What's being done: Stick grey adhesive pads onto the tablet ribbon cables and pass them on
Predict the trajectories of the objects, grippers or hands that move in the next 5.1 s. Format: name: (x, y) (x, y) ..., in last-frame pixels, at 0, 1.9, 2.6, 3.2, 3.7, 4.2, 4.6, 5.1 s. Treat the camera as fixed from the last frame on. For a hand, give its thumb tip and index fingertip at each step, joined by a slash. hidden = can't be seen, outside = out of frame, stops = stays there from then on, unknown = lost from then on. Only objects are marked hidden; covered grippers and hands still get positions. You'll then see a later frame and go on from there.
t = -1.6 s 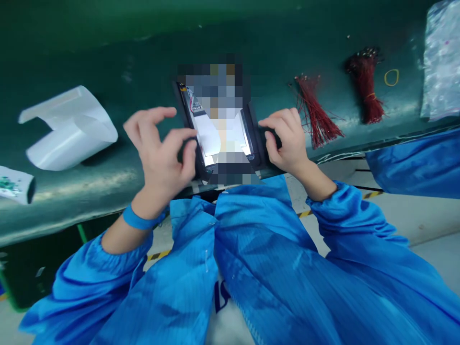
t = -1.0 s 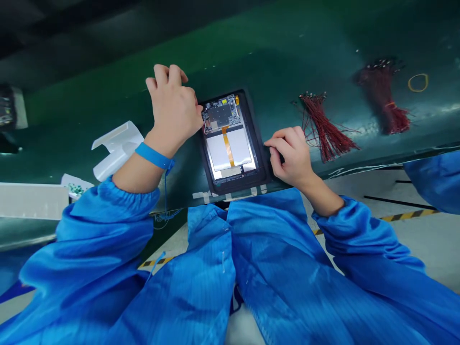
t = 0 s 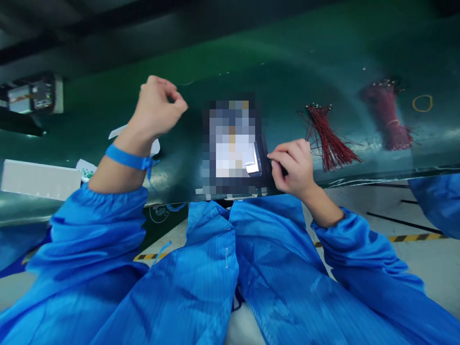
open tablet in black tray: hidden hidden (220, 122) (204, 124) stops
curled white backing sheet: (126, 137) (126, 137) (145, 163) (162, 186) (179, 211) (181, 209) (176, 211) (182, 202)
grey adhesive pad: hidden hidden hidden hidden hidden (181, 189) (176, 191) (196, 184)
right hand: (273, 163)/(267, 162) (162, 103)/(163, 99) (238, 71)/(230, 67) (162, 165)/(159, 165) (169, 195)/(174, 180) (172, 187)/(198, 189) (183, 185)/(186, 185) (197, 187)/(197, 181)

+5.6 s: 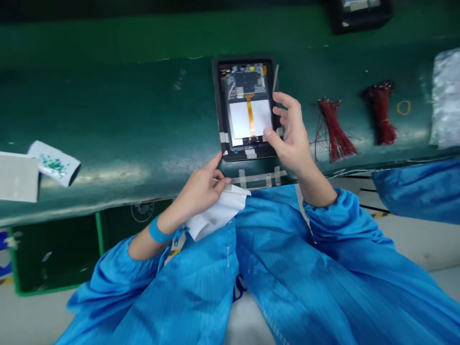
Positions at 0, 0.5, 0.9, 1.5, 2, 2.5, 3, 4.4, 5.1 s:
curled white backing sheet: (218, 211) (220, 204) (223, 203) (224, 201) (222, 202) (214, 204) (202, 207) (198, 191) (15, 232)
grey adhesive pad: (276, 77) (247, 142) (246, 141) (245, 142) (248, 140) (251, 141) (239, 143) (248, 142) (248, 142)
grey adhesive pad: hidden hidden hidden hidden hidden hidden hidden (197, 157) (258, 108)
left hand: (225, 176)/(220, 149) (223, 165)/(222, 151) (236, 160)/(238, 144) (240, 157)/(242, 142) (237, 155)/(239, 143) (233, 159)/(237, 141) (230, 159)/(234, 148) (186, 148)/(183, 174) (1, 271)/outside
right hand: (262, 132)/(270, 101) (252, 136)/(257, 141) (252, 135)/(256, 140) (253, 137)/(253, 140) (258, 135)/(257, 132) (270, 141)/(255, 138) (249, 142)/(244, 142) (205, 165)/(202, 159) (277, 129)/(270, 115)

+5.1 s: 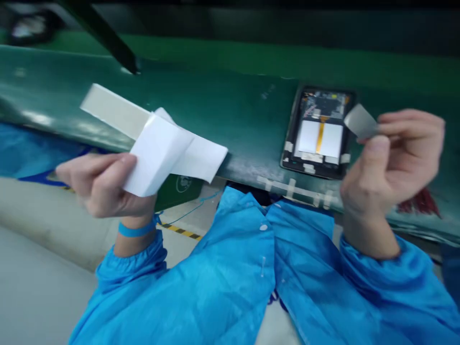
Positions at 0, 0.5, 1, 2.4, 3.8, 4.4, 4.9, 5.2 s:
open tablet in black tray: (319, 132) (319, 132) (319, 132) (315, 128) (320, 122) stops
grey adhesive pad: (362, 122) (373, 114) outside (418, 125) (402, 141) (394, 136) (382, 123) (364, 113)
right hand: (376, 142)/(371, 130) (355, 160)/(385, 131) outside (387, 169)/(425, 139) (382, 182)/(403, 149) (371, 176)/(394, 145) (368, 165)/(402, 131) (349, 154)/(371, 123)

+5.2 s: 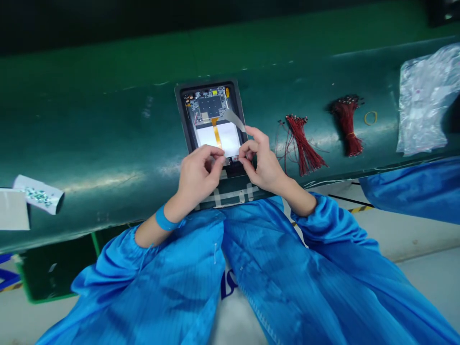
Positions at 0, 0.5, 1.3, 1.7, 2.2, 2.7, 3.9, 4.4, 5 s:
open tablet in black tray: (213, 130) (213, 130) (211, 131) (209, 91) outside outside stops
long sheet of grey adhesive pads: (14, 210) (14, 210) (14, 210) (14, 210) (14, 210) (14, 210) outside outside outside
grey adhesive pad: (234, 119) (212, 135) (234, 125) (203, 113) outside (112, 78) (117, 59) (18, 199) (21, 90)
left hand: (222, 158)/(222, 157) (220, 176)/(225, 170) (222, 179)/(230, 167) (162, 169)/(160, 154) (65, 191)/(18, 164) outside (19, 228)/outside outside (59, 179)/(40, 160)
right hand: (242, 157)/(242, 127) (239, 162)/(221, 140) (239, 165)/(228, 140) (228, 134)/(209, 115) (248, 47)/outside (120, 69)/(131, 75) (145, 89)/(132, 62) (86, 199)/(19, 190) (34, 152)/(57, 98)

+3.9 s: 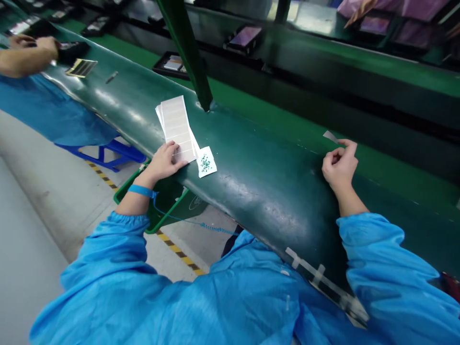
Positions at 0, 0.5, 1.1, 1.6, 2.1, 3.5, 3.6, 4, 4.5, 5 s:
long sheet of grey adhesive pads: (178, 129) (177, 128) (245, 147) (301, 215) (258, 187) stops
grey adhesive pad: (331, 137) (221, 158) (308, 134) (367, 146) (333, 109) (286, 146) (280, 144) (251, 143) (220, 152) (261, 140)
left hand: (183, 161)/(179, 147) (182, 157)/(182, 147) (266, 173)/(261, 155) (280, 206)/(286, 190) (251, 209)/(253, 191) (262, 184)/(257, 173) (253, 179)/(256, 176) (231, 183)/(245, 187) (201, 181)/(196, 179) (160, 182)/(153, 186)
right hand: (328, 157)/(337, 143) (235, 181)/(229, 156) (279, 157)/(301, 140) (348, 174)/(361, 151) (312, 142)/(326, 118) (311, 158)/(277, 149) (306, 158)/(271, 148) (270, 164)/(248, 146) (237, 204)/(223, 158) (277, 183)/(256, 149)

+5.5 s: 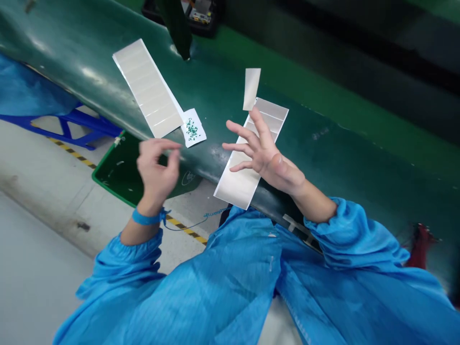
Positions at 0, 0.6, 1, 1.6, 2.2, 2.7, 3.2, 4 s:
open tablet in black tray: (193, 12) (193, 12) outside (295, 53) (339, 177) (341, 199) (336, 196) (336, 196)
grey adhesive pad: (252, 88) (322, 73) (312, 77) (359, 89) outside (383, 202) (328, 221) (320, 218)
left hand: (180, 153)/(177, 152) (223, 86)/(219, 82) (246, 27)/(227, 34) (293, 90)/(296, 68) (299, 180)/(303, 154) (301, 202)/(306, 180) (308, 214)/(314, 202) (306, 221)/(317, 216)
right hand: (278, 154)/(244, 104) (288, 119)/(308, 85) (270, 128)/(301, 89) (311, 92)/(336, 92) (408, 163)/(425, 124) (384, 217)/(382, 205) (336, 223)/(333, 229) (330, 222)/(330, 229)

